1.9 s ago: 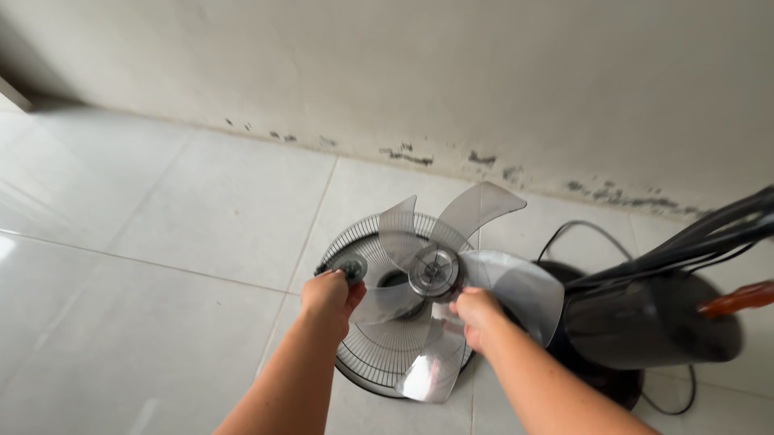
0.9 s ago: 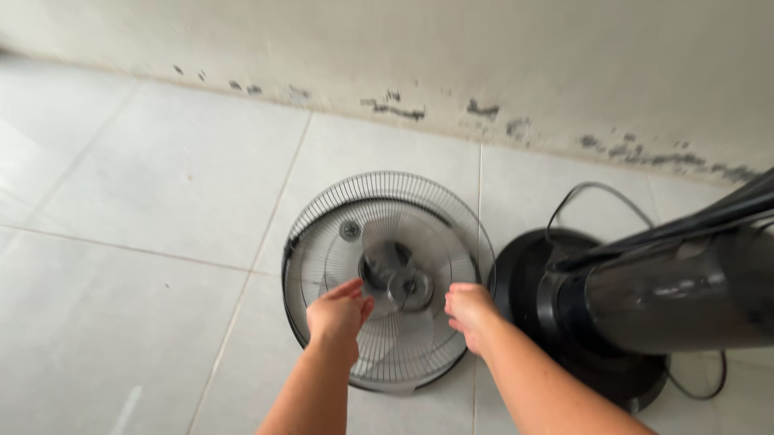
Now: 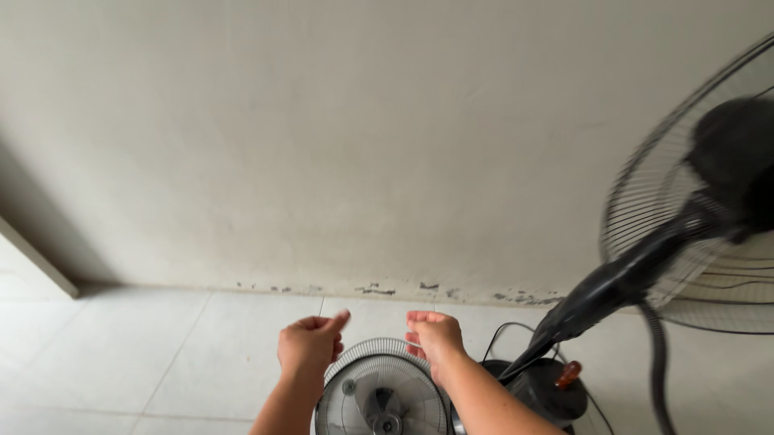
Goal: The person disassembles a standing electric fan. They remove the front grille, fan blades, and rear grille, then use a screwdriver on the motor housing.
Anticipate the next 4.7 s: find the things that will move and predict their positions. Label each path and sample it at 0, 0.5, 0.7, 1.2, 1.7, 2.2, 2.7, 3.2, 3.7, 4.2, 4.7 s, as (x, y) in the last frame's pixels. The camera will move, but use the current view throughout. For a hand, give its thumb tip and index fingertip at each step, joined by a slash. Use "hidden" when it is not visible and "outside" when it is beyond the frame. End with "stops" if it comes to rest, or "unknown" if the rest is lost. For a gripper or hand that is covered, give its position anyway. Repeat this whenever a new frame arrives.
left hand: (344, 315)/(339, 333) (353, 218)/(371, 227) (465, 185)/(475, 192) outside outside outside outside/(739, 200) outside/(744, 222) outside/(733, 225) (743, 211)/outside outside/(757, 194)
right hand: (412, 323)/(407, 320) (496, 261)/(481, 256) (651, 238)/(627, 229) outside outside outside outside outside outside outside outside

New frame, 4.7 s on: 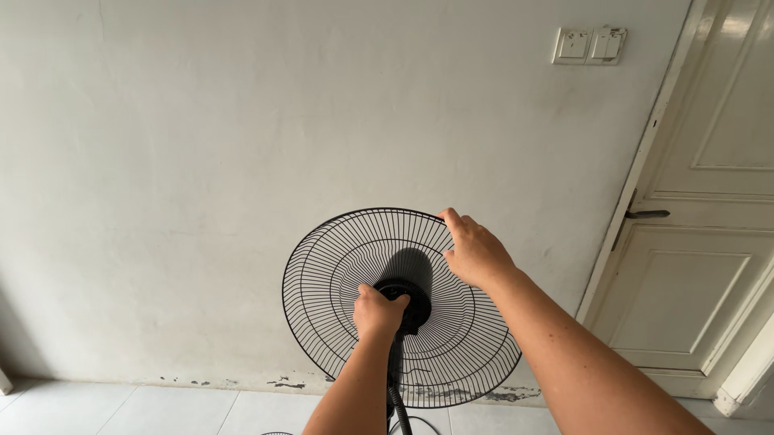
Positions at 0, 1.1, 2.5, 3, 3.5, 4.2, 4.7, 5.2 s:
left hand: (406, 298)/(376, 300) (390, 291)/(370, 306) (383, 301)/(394, 326) (403, 297)/(373, 304) (401, 294)/(372, 304) (391, 297)/(376, 312) (411, 306)/(372, 299) (389, 294)/(371, 314)

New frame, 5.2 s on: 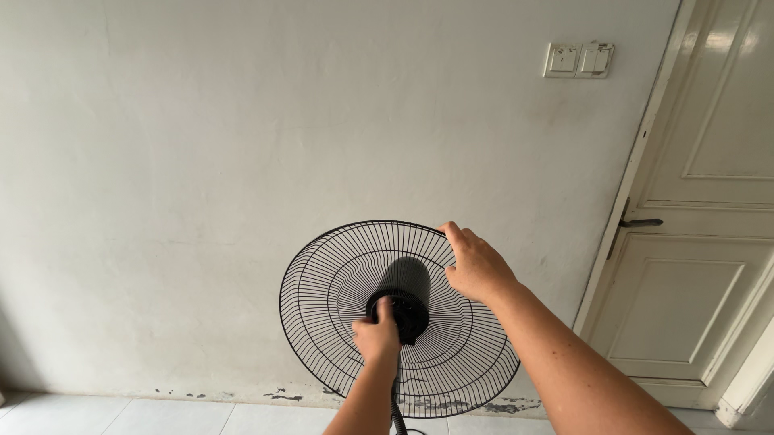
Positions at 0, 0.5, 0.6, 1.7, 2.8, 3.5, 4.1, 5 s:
black plastic locking ring: (394, 314) (392, 319) (394, 318) (383, 339) (264, 327) (103, 359) (116, 384) (206, 433)
left hand: (387, 305)/(369, 326) (376, 314)/(385, 334) (383, 305)/(380, 331) (368, 325)/(378, 328) (240, 313)/(274, 303) (93, 358)/(121, 342) (105, 379)/(132, 375) outside
right hand: (452, 268)/(445, 230) (453, 269)/(444, 231) (453, 269)/(445, 231) (453, 270)/(445, 232) (427, 238)/(439, 225) (252, 284)/(245, 290) (158, 373)/(164, 383) (224, 427)/(223, 433)

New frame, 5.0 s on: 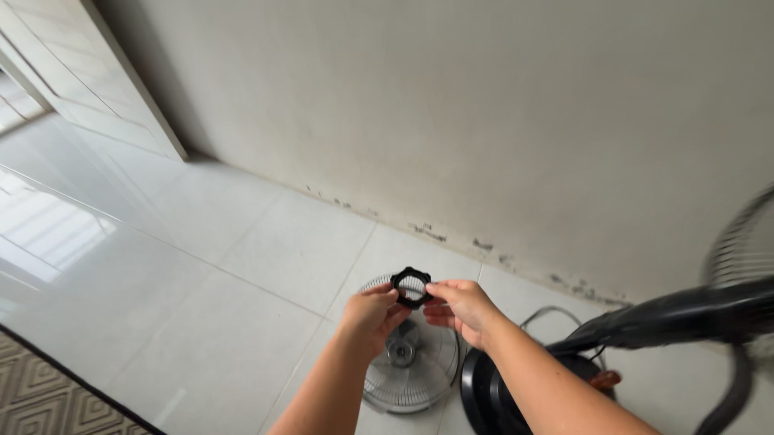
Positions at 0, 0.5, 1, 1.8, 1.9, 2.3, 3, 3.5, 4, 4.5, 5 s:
black plastic locking ring: (411, 288) (401, 313) (407, 337) (390, 360) (390, 360) (390, 360) hidden hidden hidden hidden hidden
black wire rear grille: (745, 260) (745, 260) (745, 260) (745, 260) (745, 260) (745, 260) (745, 260) (745, 260) (745, 260) outside outside
left hand: (393, 291)/(396, 284) (382, 317)/(387, 310) (400, 340)/(402, 340) (390, 316)/(393, 309) (393, 308)/(396, 304) (386, 264)/(385, 264) outside/(522, 9) outside unknown
right hand: (430, 286)/(425, 292) (413, 311)/(411, 314) (415, 339)/(419, 333) (435, 319)/(435, 319) (437, 312)/(437, 312) (449, 278)/(447, 274) outside/(762, 114) unknown

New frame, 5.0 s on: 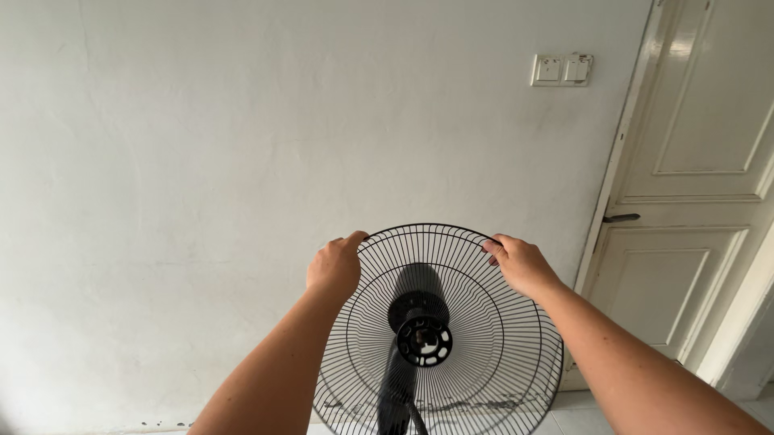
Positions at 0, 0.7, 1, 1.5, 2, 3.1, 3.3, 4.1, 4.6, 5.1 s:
black wire rear grille: (427, 340) (409, 325) (374, 270) (315, 234) (261, 246) (160, 298) (154, 308) (162, 300) (192, 377) (228, 385)
left hand: (347, 258)/(364, 239) (315, 233)/(320, 227) (236, 251)/(241, 251) (170, 294)/(178, 270) (72, 286)/(93, 262) outside outside outside/(56, 410) outside outside
right hand: (485, 242)/(490, 251) (500, 225)/(495, 238) (510, 219)/(495, 235) (457, 245)/(439, 250) (411, 241)/(402, 240) (321, 209)/(317, 227) (312, 220)/(308, 239) (292, 295)/(287, 303) (297, 337)/(294, 348) (321, 345)/(318, 357)

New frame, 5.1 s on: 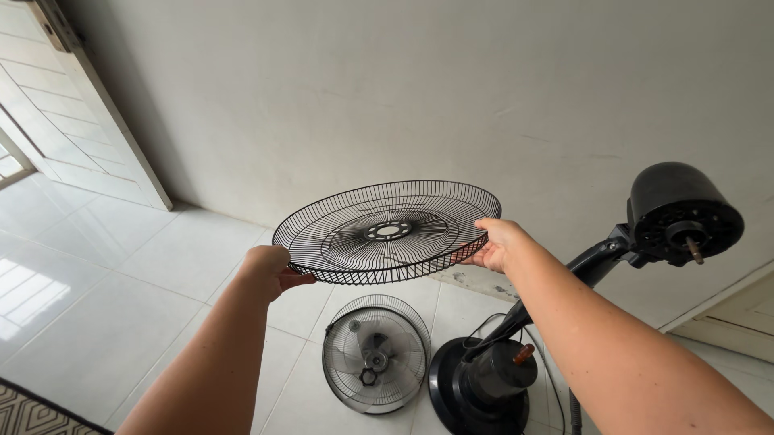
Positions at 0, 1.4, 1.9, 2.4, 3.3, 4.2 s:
black wire rear grille: (387, 231) (390, 317) (384, 339) (385, 347) stops
orange-handled screwdriver: (524, 354) (524, 354) (524, 354) (524, 354) (524, 354) (540, 353)
left hand: (286, 261)/(291, 259) (327, 347)/(329, 341) (330, 369)/(323, 360) (339, 380)/(326, 373) (370, 328)/(368, 324) (442, 304)/(442, 298)
right hand: (481, 222)/(471, 233) (447, 320)/(445, 330) (439, 352)/(442, 350) (438, 364)/(442, 357) (476, 343)/(472, 336) (542, 352)/(545, 346)

